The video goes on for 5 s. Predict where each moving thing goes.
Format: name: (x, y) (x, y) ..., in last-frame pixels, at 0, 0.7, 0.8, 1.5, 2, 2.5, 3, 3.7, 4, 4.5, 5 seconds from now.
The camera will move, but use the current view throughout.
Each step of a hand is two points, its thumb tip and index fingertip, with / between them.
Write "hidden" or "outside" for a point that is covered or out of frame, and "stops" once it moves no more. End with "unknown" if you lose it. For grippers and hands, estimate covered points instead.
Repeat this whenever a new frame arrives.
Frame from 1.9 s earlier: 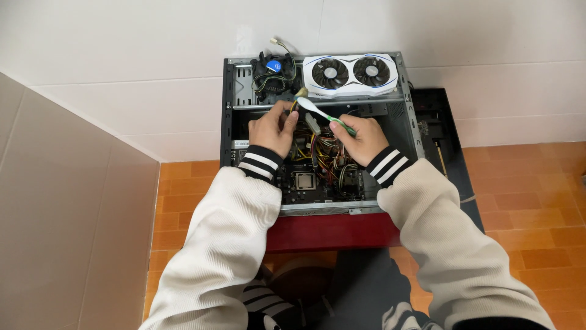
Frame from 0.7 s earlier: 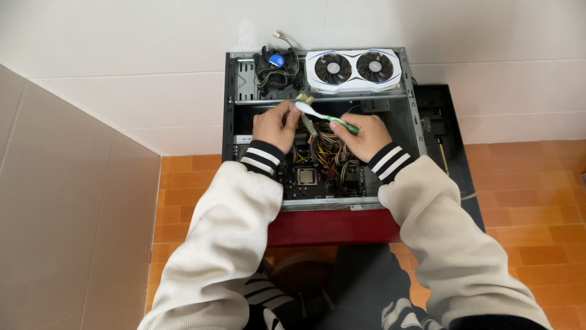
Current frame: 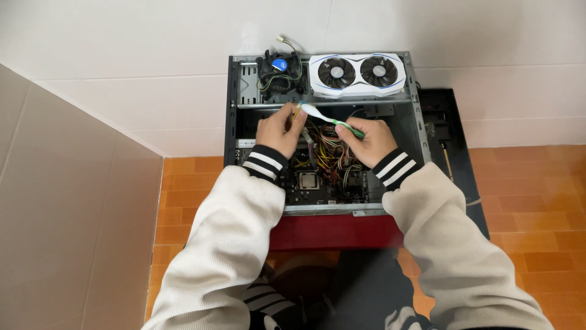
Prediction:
green and white toothbrush: (331, 121) (332, 120) (334, 118) (335, 117) (341, 113) (337, 115) (335, 118) (332, 121) stops
yellow and black power cable with white connector: (298, 108) (296, 107) (300, 108) (312, 116) (304, 111) (304, 107) (302, 110) (299, 111) (299, 113) (300, 115) (300, 119)
left hand: (304, 111)/(301, 122) (299, 110)/(298, 124) (298, 109)/(300, 124) (310, 116)/(312, 115) (314, 116)/(307, 116) (306, 112)/(310, 116) (306, 113)/(308, 120) (307, 113)/(303, 112) (308, 115)/(302, 115) (312, 118)/(302, 117) (315, 120)/(301, 116)

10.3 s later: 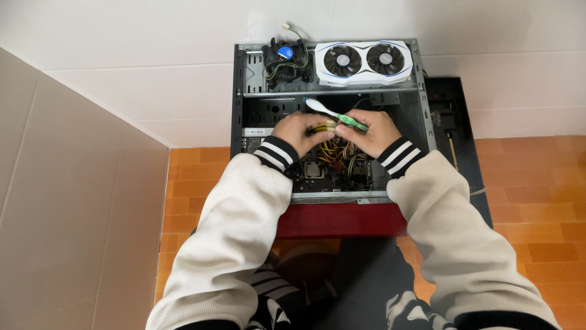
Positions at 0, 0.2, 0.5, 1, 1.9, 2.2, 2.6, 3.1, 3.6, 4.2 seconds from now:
green and white toothbrush: (337, 116) (334, 121) (339, 108) (338, 102) (334, 101) (337, 101) (346, 97) (346, 94) (341, 100) (344, 104)
yellow and black power cable with white connector: (326, 126) (329, 128) (332, 117) (332, 110) (328, 108) (331, 110) (339, 107) (339, 103) hidden hidden
multicolored wire bundle with black connector: (354, 162) (354, 162) (354, 162) (354, 162) (354, 162) (353, 159) (352, 155) (350, 152) (333, 107) (313, 85)
left hand: (333, 134)/(330, 124) (329, 137)/(331, 125) (301, 128)/(310, 118) (270, 267)/(240, 216) (263, 257)/(273, 218) (350, 167)/(351, 171) (335, 164)/(343, 159) (349, 156)/(342, 150) (310, 104)/(315, 115) (290, 95)/(301, 100)
right hand: (338, 127)/(343, 133) (338, 132)/(343, 139) (342, 124)/(349, 133) (342, 112)/(348, 123) (339, 113)/(340, 115) (341, 112)/(351, 125) (347, 110)/(357, 125) (350, 107)/(360, 122) (346, 113)/(351, 128) (349, 116)/(366, 131)

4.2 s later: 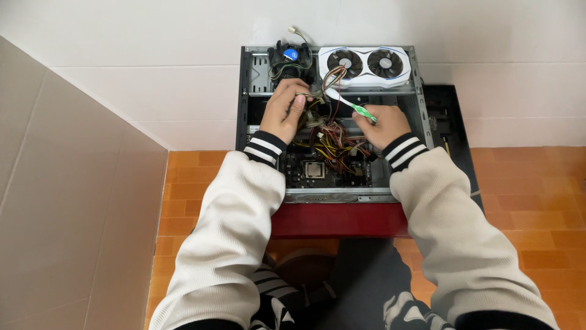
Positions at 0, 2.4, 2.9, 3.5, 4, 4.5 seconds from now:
green and white toothbrush: (352, 105) (343, 108) (345, 107) (345, 106) (347, 113) (337, 117)
multicolored wire bundle with black connector: (325, 84) (354, 108) (354, 106) (353, 106) (347, 111) (342, 117)
left hand: (301, 94)/(312, 99) (324, 315)/(306, 318) (331, 118)/(326, 106) (412, 294)/(475, 296) (351, 125)/(367, 98) (335, 128)/(334, 120)
right hand: (355, 117)/(372, 132) (342, 117)/(352, 131) (344, 115)/(349, 130) (343, 115)/(346, 127) (341, 121)/(350, 130) (337, 124)/(354, 143)

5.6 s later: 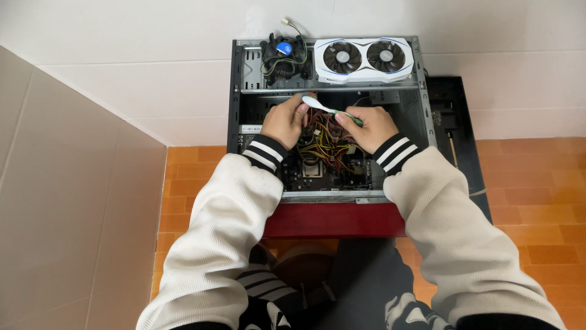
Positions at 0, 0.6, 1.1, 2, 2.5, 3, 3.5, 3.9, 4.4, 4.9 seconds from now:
left hand: (303, 103)/(309, 107) (312, 109)/(312, 99) (309, 109)/(312, 99) (304, 104)/(309, 92) (309, 105)/(311, 88) (308, 106)/(311, 94) stops

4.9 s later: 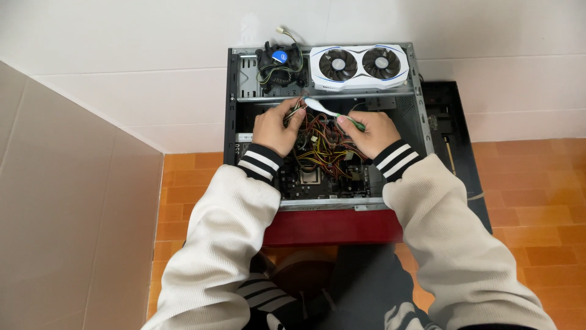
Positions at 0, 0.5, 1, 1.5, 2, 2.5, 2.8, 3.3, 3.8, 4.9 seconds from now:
left hand: (302, 111)/(302, 102) (303, 111)/(304, 102) (303, 111)/(303, 103) (302, 112)/(303, 102) (300, 110)/(302, 102) (297, 107)/(302, 106) (297, 109)/(306, 113) (296, 111)/(302, 118) (298, 113)/(300, 97) (301, 110)/(304, 109)

